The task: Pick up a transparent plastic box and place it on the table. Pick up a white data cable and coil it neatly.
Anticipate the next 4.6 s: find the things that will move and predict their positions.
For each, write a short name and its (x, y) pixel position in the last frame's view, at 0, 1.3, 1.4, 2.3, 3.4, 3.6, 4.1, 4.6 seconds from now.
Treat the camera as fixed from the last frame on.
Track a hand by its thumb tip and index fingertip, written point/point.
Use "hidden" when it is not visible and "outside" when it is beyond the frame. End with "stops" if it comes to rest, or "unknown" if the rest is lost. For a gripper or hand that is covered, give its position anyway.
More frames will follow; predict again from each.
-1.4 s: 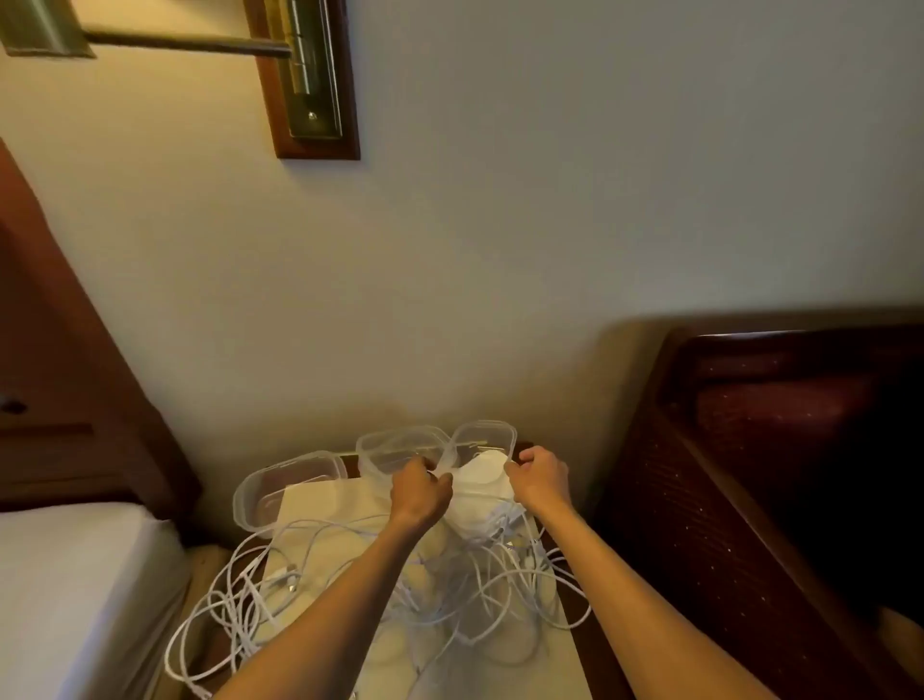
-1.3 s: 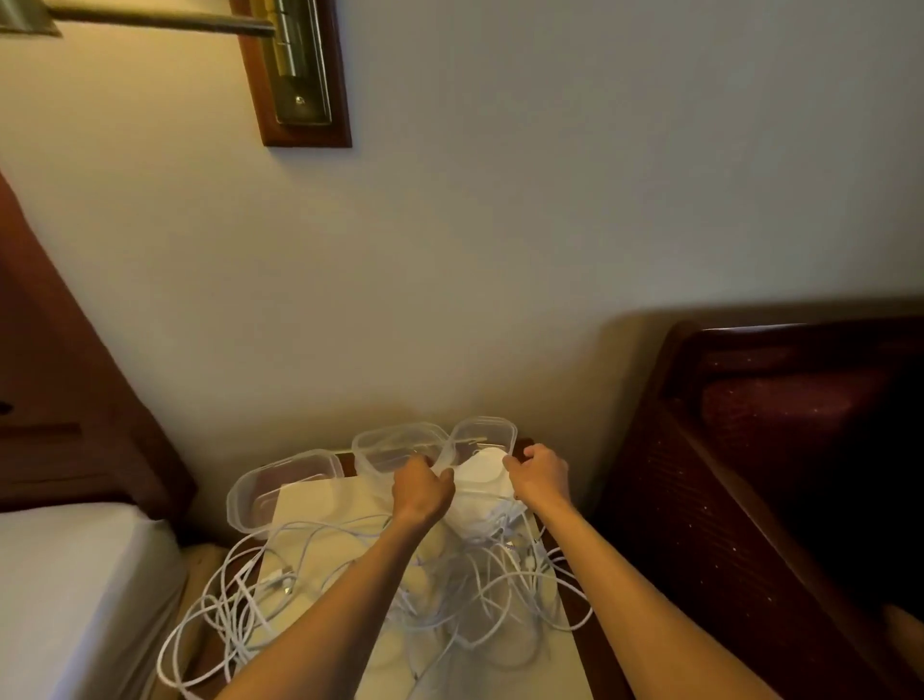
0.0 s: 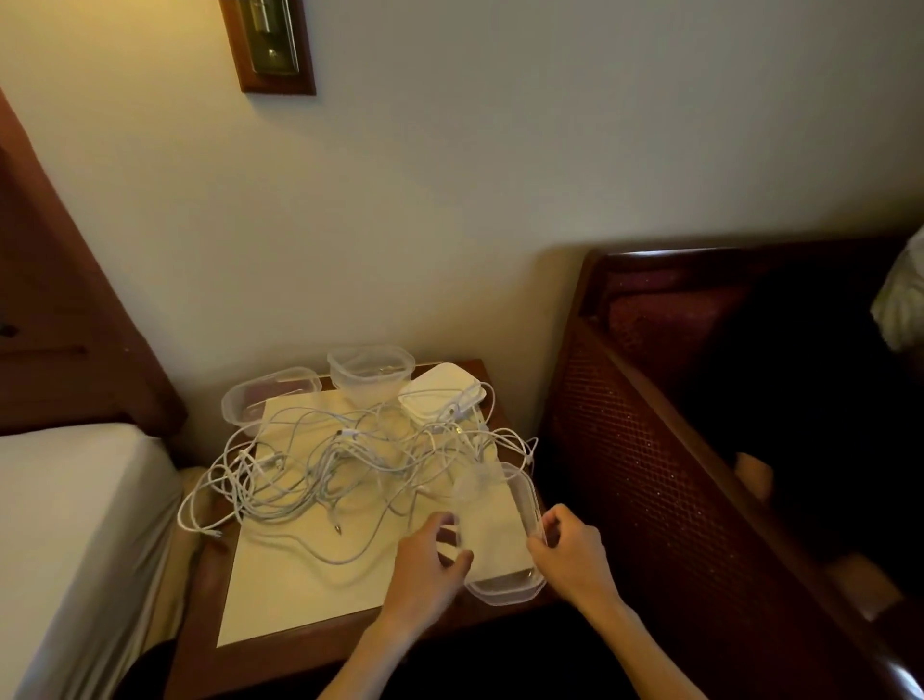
transparent plastic box: (500, 537) (491, 493) stops
white data cable: hidden (478, 443) (479, 438) (364, 291) (345, 233) (332, 226) (266, 131) (245, 297)
left hand: (471, 553)/(466, 523) (460, 454)/(463, 448) (460, 455)/(463, 446) (283, 269)/(297, 267) (267, 224)/(261, 262) (302, 220)/(287, 255) (234, 157)/(246, 173) (149, 205)/(178, 233)
right hand: (532, 539)/(540, 539) (496, 438)/(498, 423) (495, 433)/(492, 437) (437, 310)/(442, 340) (409, 292)/(400, 280) (361, 236)/(341, 255) (368, 201)/(373, 171) (324, 290)/(314, 327)

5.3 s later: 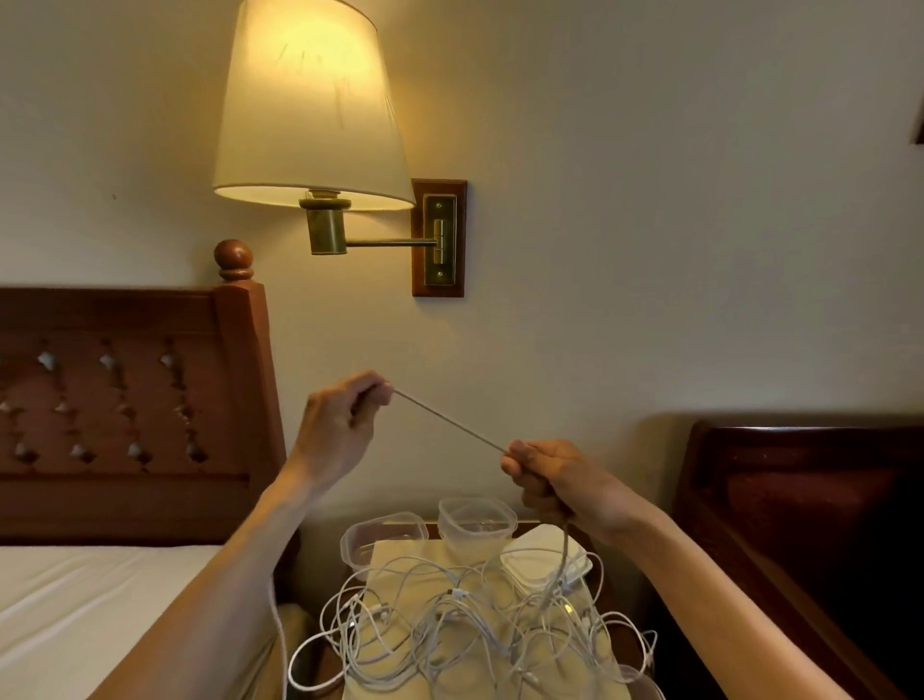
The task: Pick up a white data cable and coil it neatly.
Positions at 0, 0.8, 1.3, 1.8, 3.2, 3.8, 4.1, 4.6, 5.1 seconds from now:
white data cable: (450, 421) (481, 402) (511, 397) (545, 432) (555, 416) (519, 418) (576, 358) (544, 411) (543, 398)
left hand: (383, 384)/(390, 398) (432, 377)/(437, 395) (432, 475)/(435, 498) (540, 404)/(520, 448) (557, 421)/(548, 450) (494, 381)/(512, 412) (441, 432)/(448, 455) (517, 380)/(512, 400) (455, 392)/(461, 420)
right hand: (513, 434)/(514, 468) (532, 417)/(538, 446) (584, 376)/(569, 376) (526, 401)/(503, 422) (549, 377)/(529, 412) (540, 378)/(552, 399) (608, 327)/(615, 335) (530, 378)/(519, 415) (575, 362)/(579, 382)

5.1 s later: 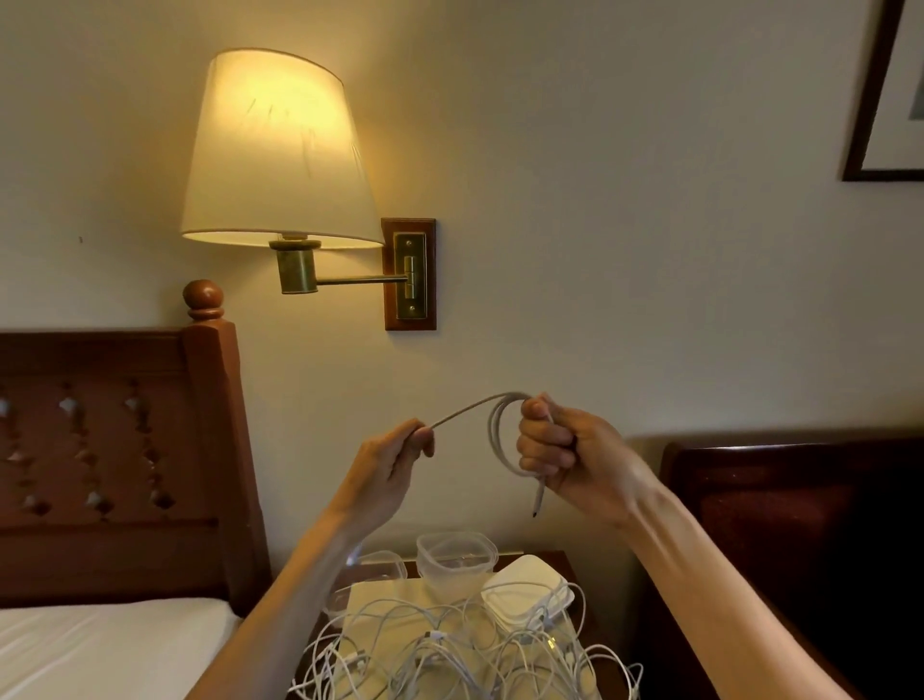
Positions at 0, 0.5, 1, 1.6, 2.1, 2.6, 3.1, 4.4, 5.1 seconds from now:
white data cable: (508, 432) (492, 445) (482, 471) (484, 489) (475, 474) (478, 461) (487, 472) (478, 479) (472, 481)
left hand: (424, 428)/(430, 456) (496, 545)/(470, 577) (463, 451)/(467, 460) (451, 450)/(463, 444) (453, 445)/(468, 443) (466, 448)/(488, 435) (475, 461)/(457, 462) (453, 432)/(464, 483) (450, 444)/(472, 475)
right hand: (537, 396)/(540, 416) (503, 411)/(493, 447) (484, 441)/(481, 480) (483, 440)/(495, 474) (489, 423)/(490, 459) (497, 414)/(489, 452) (495, 414)/(489, 461) (489, 435)/(473, 464) (489, 468)/(488, 455)

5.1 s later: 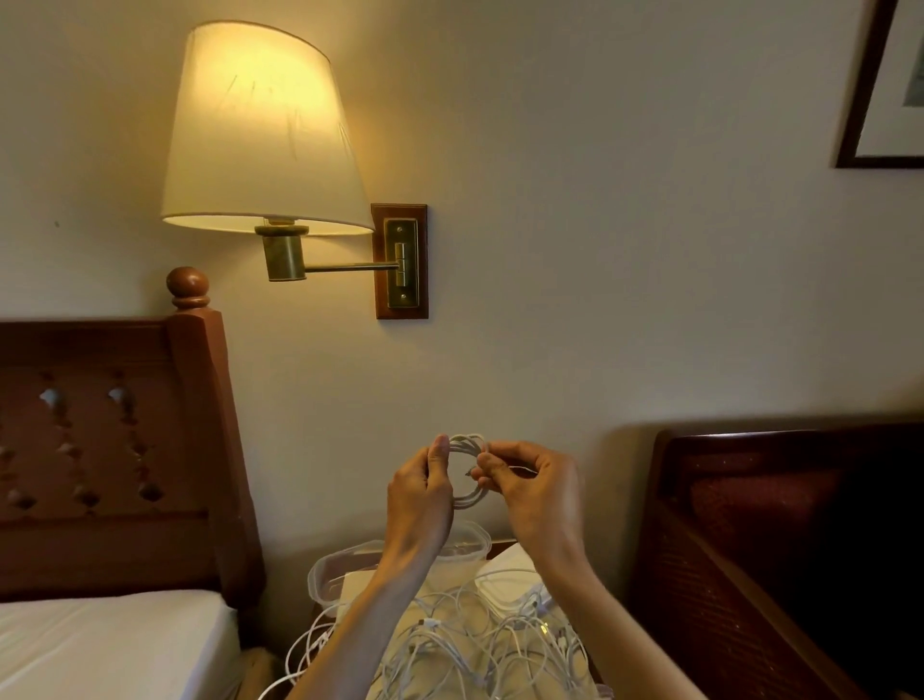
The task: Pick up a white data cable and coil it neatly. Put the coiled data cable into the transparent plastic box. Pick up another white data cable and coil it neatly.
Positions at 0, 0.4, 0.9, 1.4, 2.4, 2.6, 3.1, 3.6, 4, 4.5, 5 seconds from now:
white data cable: (465, 471) (455, 468) (456, 482) (472, 516) outside outside outside outside stops
white data cable: hidden hidden hidden hidden hidden hidden hidden hidden (477, 622) (432, 540) (470, 509)
left hand: (442, 434)/(465, 465) (438, 427)/(453, 471) (431, 437)/(450, 474) (457, 466)/(468, 509) outside outside outside outside/(487, 690) (471, 620)/(476, 615) (398, 531)/(410, 532) (426, 593)/(430, 572)
right hand: (482, 457)/(481, 444) (473, 466)/(479, 457) (490, 509)/(501, 457) (485, 525)/(466, 515) outside outside outside (540, 685)/(518, 651) (483, 638)/(484, 568) (539, 604)/(547, 606) (512, 494)/(505, 525)

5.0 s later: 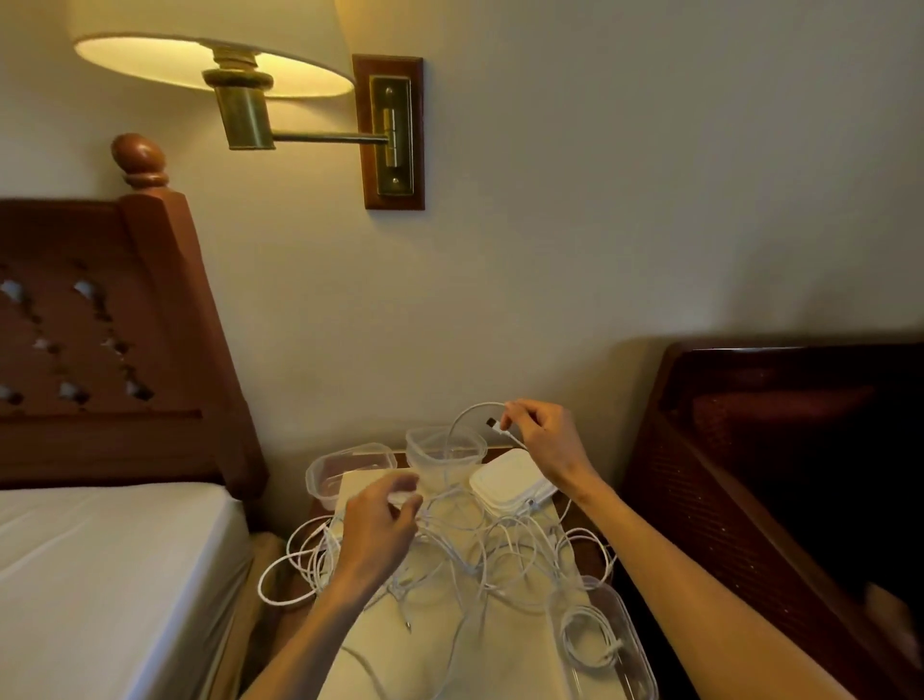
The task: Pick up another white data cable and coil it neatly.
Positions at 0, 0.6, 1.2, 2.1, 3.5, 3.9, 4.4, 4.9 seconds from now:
white data cable: (465, 414) (485, 388) (481, 369) (460, 389) (488, 374) (452, 344) (474, 325) (373, 400)
left hand: (418, 493)/(423, 473) (415, 409)/(429, 412) (405, 491)/(418, 465) (447, 495)/(490, 461) (471, 388)/(483, 367) (374, 308)/(386, 325) (431, 349)/(426, 377) (283, 304)/(289, 300)
right hand: (510, 401)/(502, 431) (547, 386)/(537, 418) (584, 331)/(560, 359) (516, 362)/(507, 403) (505, 365)/(495, 405) (524, 371)/(506, 404) (555, 306)/(537, 310) (445, 451)/(431, 488)

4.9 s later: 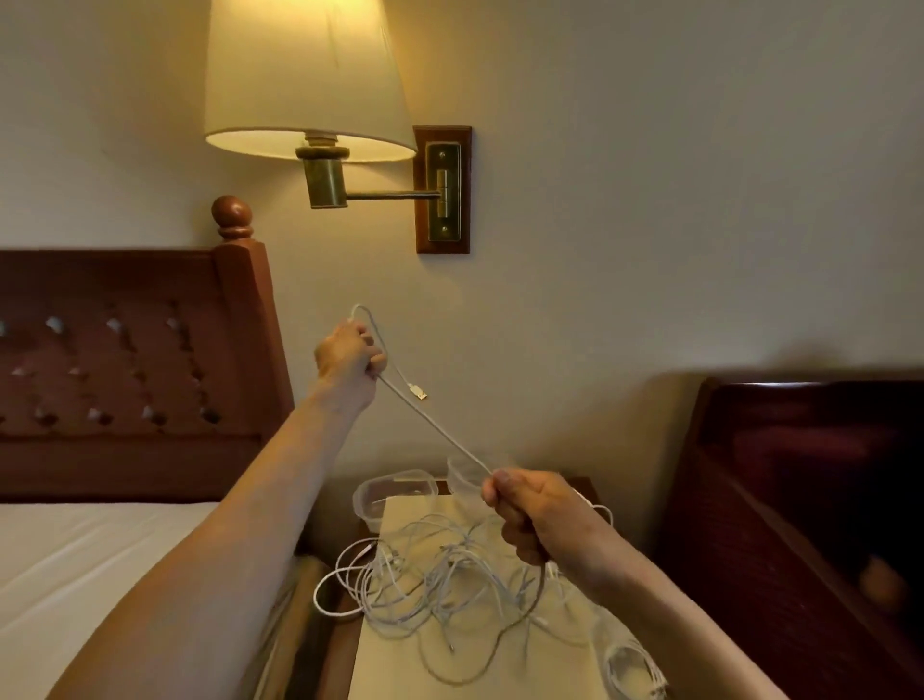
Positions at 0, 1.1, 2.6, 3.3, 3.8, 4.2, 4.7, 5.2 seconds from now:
white data cable: (433, 423) (444, 373) (513, 397) (500, 374) (537, 396) (582, 433) (536, 414) (523, 348)
left hand: (352, 339)/(361, 335) (379, 369)/(397, 317) (381, 418)/(400, 385) (437, 341)/(439, 354) (457, 450)/(455, 468) (576, 469)/(523, 495) (527, 359)/(504, 385) (515, 285)/(517, 325)
right hand: (499, 470)/(488, 503) (504, 367)/(497, 397) (573, 408)/(567, 438) (566, 397)/(553, 422) (639, 348)/(630, 361) (554, 373)/(534, 402) (543, 380)/(531, 403) (550, 302)/(547, 325)

